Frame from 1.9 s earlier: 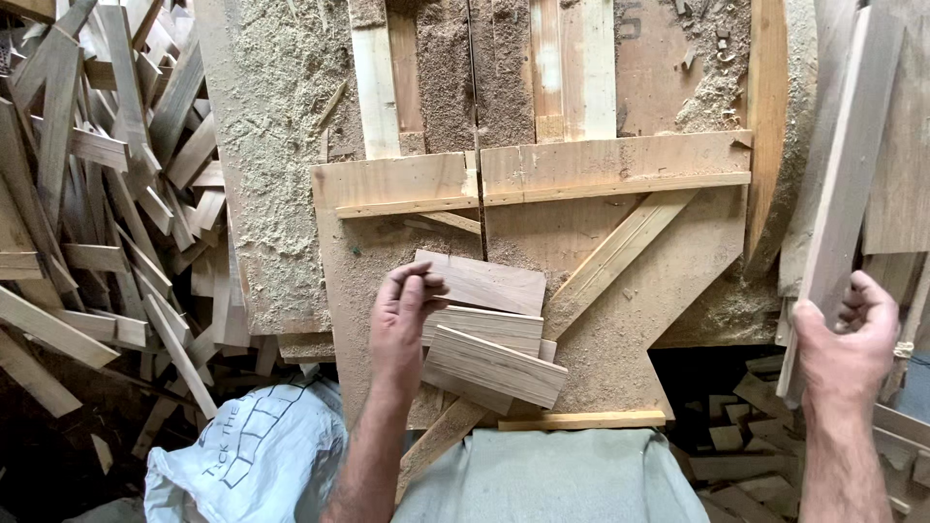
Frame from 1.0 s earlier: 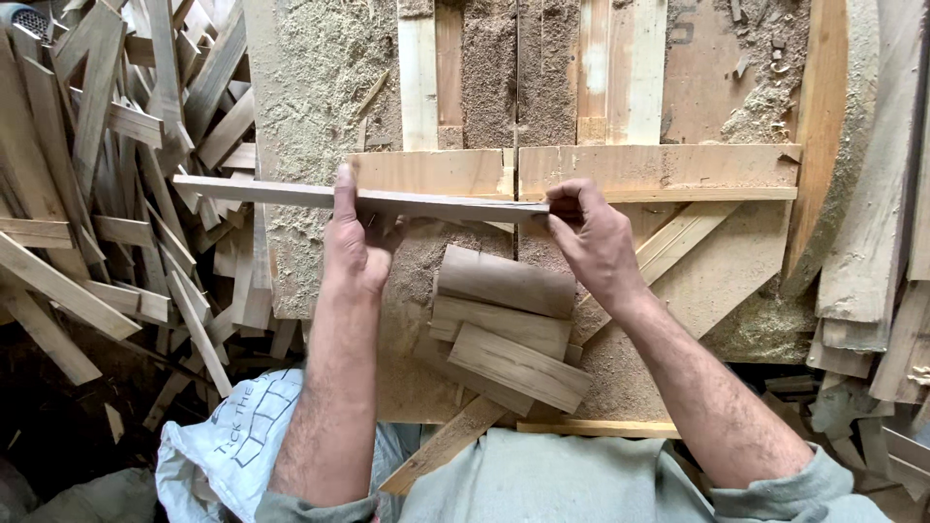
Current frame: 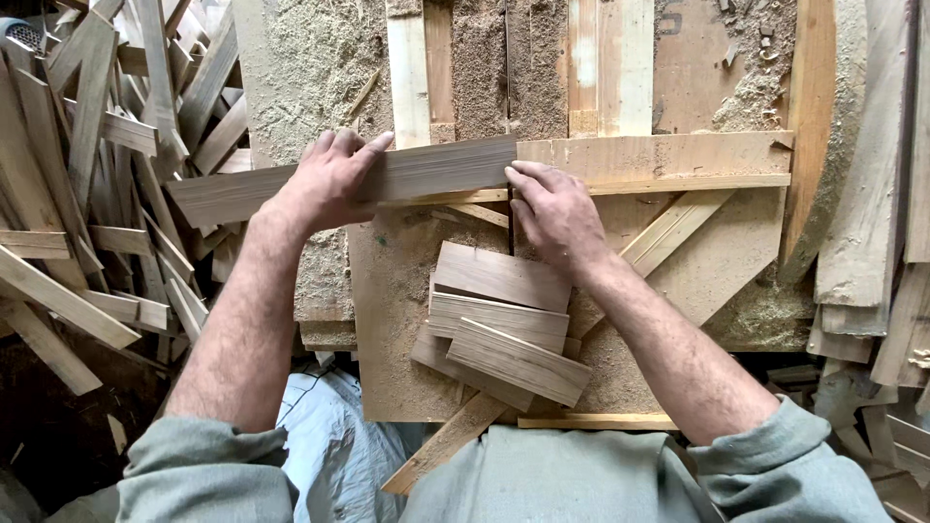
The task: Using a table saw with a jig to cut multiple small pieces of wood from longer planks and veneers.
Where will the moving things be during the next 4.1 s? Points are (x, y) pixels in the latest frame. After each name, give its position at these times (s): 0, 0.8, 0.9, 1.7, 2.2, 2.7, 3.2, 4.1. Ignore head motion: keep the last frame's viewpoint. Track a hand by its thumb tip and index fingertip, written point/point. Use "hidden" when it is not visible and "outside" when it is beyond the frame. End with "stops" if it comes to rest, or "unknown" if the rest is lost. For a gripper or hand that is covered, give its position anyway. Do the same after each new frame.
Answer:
wooden crosscut sled jig: (555, 273) (556, 270) (556, 263) (553, 214) (546, 270) (546, 270) (549, 255) (551, 292)
long smooth grey-brown plank: (344, 180) (356, 178) (355, 170) (347, 112) (439, 169) (492, 165) (494, 152) (491, 185)
left hand: (368, 216)/(386, 136) (463, 223)/(483, 168) (458, 218)/(481, 158) (455, 165)/(480, 92) (558, 206)/(572, 160) (552, 199)/(570, 163) (444, 199)/(455, 148) (444, 231)/(455, 183)
right hand: (514, 203)/(506, 174) (590, 202)/(594, 182) (592, 194)/(596, 180) (582, 133)/(603, 119) (673, 221)/(671, 210) (587, 200)/(582, 122) (589, 184)/(576, 124) (508, 126)/(527, 138)

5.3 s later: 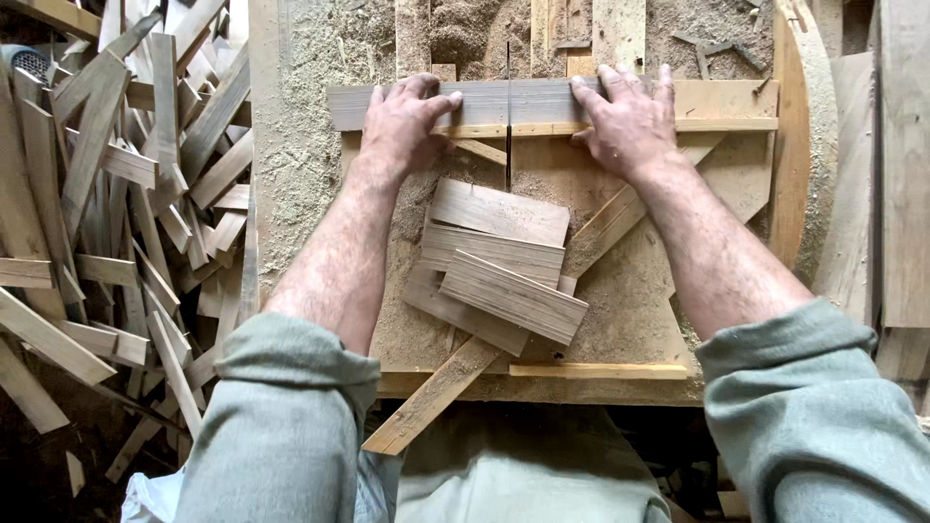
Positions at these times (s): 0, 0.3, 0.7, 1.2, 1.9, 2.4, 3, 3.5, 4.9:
wooden crosscut sled jig: (552, 218) (544, 285) (544, 328) (544, 328) (551, 233) (545, 313) stops
long smooth grey-brown plank: (497, 103) (418, 172) (486, 214) (548, 217) (555, 115) (484, 208) (484, 208) (597, 136) hidden
stack of short wood pieces: (494, 267) (494, 267) (494, 267) (494, 267) (494, 267) (494, 267) (494, 267) (494, 267) (460, 398)
short brown wood piece: hidden (586, 169) (487, 396) (474, 404) (474, 404) (474, 404) (474, 404) (474, 404) hidden
short brown wood piece: hidden hidden hidden hidden hidden (582, 202) (532, 422) (532, 422) hidden
left hand: (447, 154)/(461, 101) (453, 228)/(459, 166) (517, 250)/(524, 216) (552, 253)/(569, 217) (431, 153)/(419, 147) (436, 226)/(420, 232) (468, 257)/(448, 251) (412, 266)/(417, 246) (467, 409)/(459, 402)
right hand: (588, 134)/(573, 82) (574, 196)/(580, 146) (550, 365)/(546, 343) (574, 254)/(569, 189) (583, 146)/(568, 100) (588, 200)/(588, 181) (506, 231)/(533, 197) (617, 133)/(623, 123) (456, 420)/(462, 364)

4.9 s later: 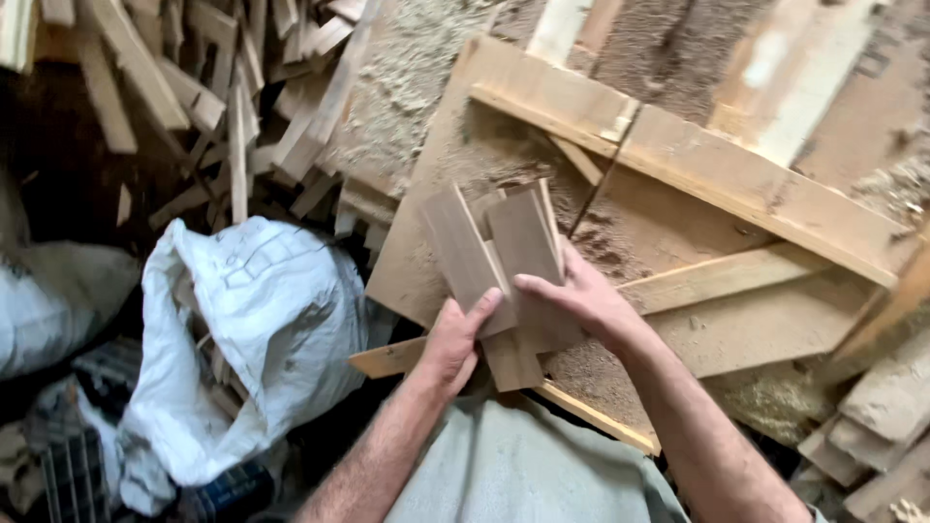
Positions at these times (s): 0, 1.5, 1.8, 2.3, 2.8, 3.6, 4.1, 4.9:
stack of short wood pieces: (497, 276) (202, 345) (164, 397) (180, 413) (180, 413) hidden hidden hidden
white woven sack: (244, 346) (166, 364) (146, 367) (132, 388) (128, 389) (266, 284) stops
left hand: (504, 284)/(495, 279) (106, 435)/(114, 448) (95, 456)/(104, 471) (103, 465)/(118, 473) (110, 481)/(119, 498) (249, 331)/(255, 319) (478, 383)/(493, 373) (531, 354)/(546, 349)
right hand: (499, 280)/(521, 241) (174, 363)/(203, 351) (119, 407)/(175, 364) (194, 268)/(202, 269) (180, 236)/(188, 238) (331, 377)/(331, 366) (859, 459)/(923, 474) (860, 512)/(849, 515)

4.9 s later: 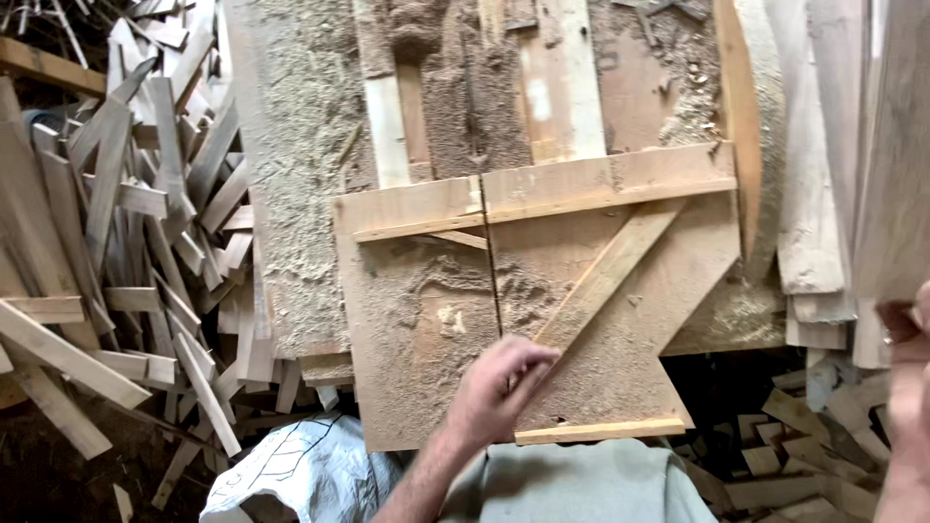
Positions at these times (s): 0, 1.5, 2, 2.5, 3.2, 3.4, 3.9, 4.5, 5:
wooden crosscut sled jig: (530, 298) (530, 298) (530, 298) (530, 298) (537, 288) (535, 284) (525, 193) (533, 289) (528, 288)
long grainy plank with a pointed broken end: (894, 160) (201, 272) (285, 229) (317, 213) (323, 212) (321, 207) (309, 117) (322, 205) (361, 202)
left hand: (546, 368)/(556, 356) (171, 294)/(181, 287) (273, 242)/(279, 235) (302, 231)/(320, 255) (433, 243)/(440, 193) (435, 235)/(442, 182) (417, 146)/(435, 83) (435, 232)/(436, 187) (458, 217)/(466, 185)
right hand: (916, 321)/(912, 330) (431, 235)/(405, 217) (497, 209)/(492, 194) (478, 220)/(476, 206) (547, 215)/(549, 190) (564, 210)/(563, 194) (542, 107)/(561, 101) (530, 200)/(523, 196) (642, 238)/(644, 211)

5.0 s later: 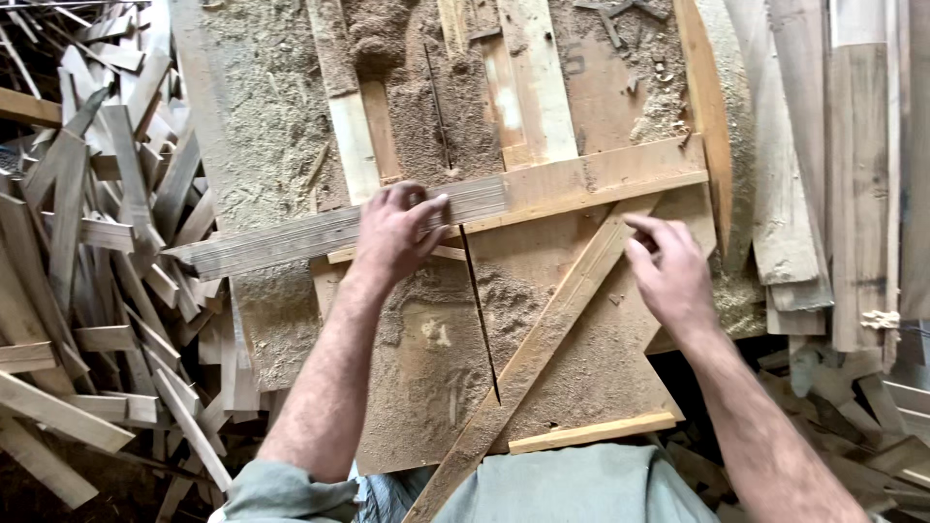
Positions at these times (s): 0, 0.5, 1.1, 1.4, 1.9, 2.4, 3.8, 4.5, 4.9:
wooden crosscut sled jig: (517, 301) (517, 301) (510, 255) (499, 194) (522, 300) (519, 312) (508, 202) (526, 322) (526, 322)
long grainy plank with a pointed broken end: (341, 230) (415, 213) (412, 172) (403, 117) (356, 232) (470, 208) (457, 96) (472, 286) (638, 373)
short grainy wood piece: hidden hidden hidden hidden (532, 189) (475, 393) stops
short grainy wood piece: hidden hidden hidden hidden hidden hidden hidden (512, 380) (539, 379)
left hand: (441, 237)/(446, 204) (522, 210)/(526, 185) (394, 214)/(390, 168) (380, 156)/(379, 110) (399, 264)/(403, 221) (520, 230)/(524, 198) (396, 156)/(405, 108) (448, 298)/(452, 298) (583, 415)/(593, 402)
right hand: (626, 247)/(625, 220) (556, 230)/(560, 180) (531, 173)/(509, 128) (521, 112)/(497, 71) (533, 184)/(538, 171) (560, 319)/(560, 304) (524, 125)/(497, 73) (547, 318)/(528, 304) (692, 381)/(682, 353)

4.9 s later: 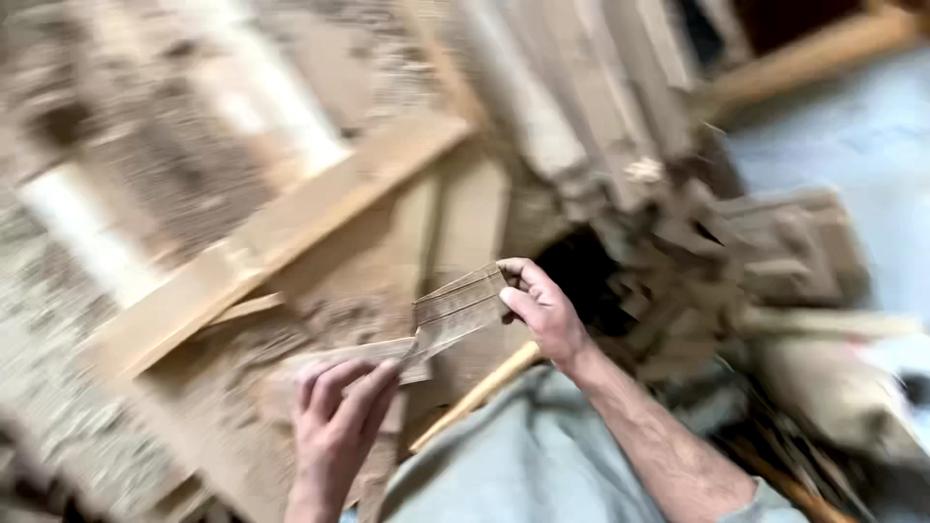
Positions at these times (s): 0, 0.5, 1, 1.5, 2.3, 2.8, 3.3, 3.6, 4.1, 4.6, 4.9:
wooden crosscut sled jig: (320, 312) (320, 312) (320, 312) (320, 312) (320, 312) (320, 312) (340, 311) (309, 263) (278, 204) (352, 309) (354, 305)
long grainy plank with a pointed broken end: (459, 308) (724, 316) hidden hidden hidden hidden hidden hidden hidden hidden hidden
short grainy wood piece: (360, 363) (362, 360) (359, 362) (339, 373) stops
pale grey streaked plank: hidden (538, 88) (513, 42) (491, 100) (86, 362) (76, 351) (69, 355) (19, 301) outside (63, 350) (75, 337)
left hand: (395, 379)/(392, 365) (435, 358)/(443, 346) (452, 361)/(455, 354) (454, 299)/(413, 227) (128, 328)/(108, 349) (233, 320)/(182, 263) (233, 319)/(201, 274) (186, 274)/(152, 229) (123, 216)/(112, 147) (224, 317)/(195, 264) (208, 301)/(191, 265)
right hand: (504, 292)/(490, 271) (738, 359)/(728, 355) (524, 177)/(552, 105) (480, 316)/(492, 229) (245, 246)/(250, 226) (245, 252)/(247, 241) (339, 226)/(325, 213) (308, 177)/(298, 162) (253, 106)/(257, 86) (312, 216)/(304, 212) (309, 224)/(276, 217)

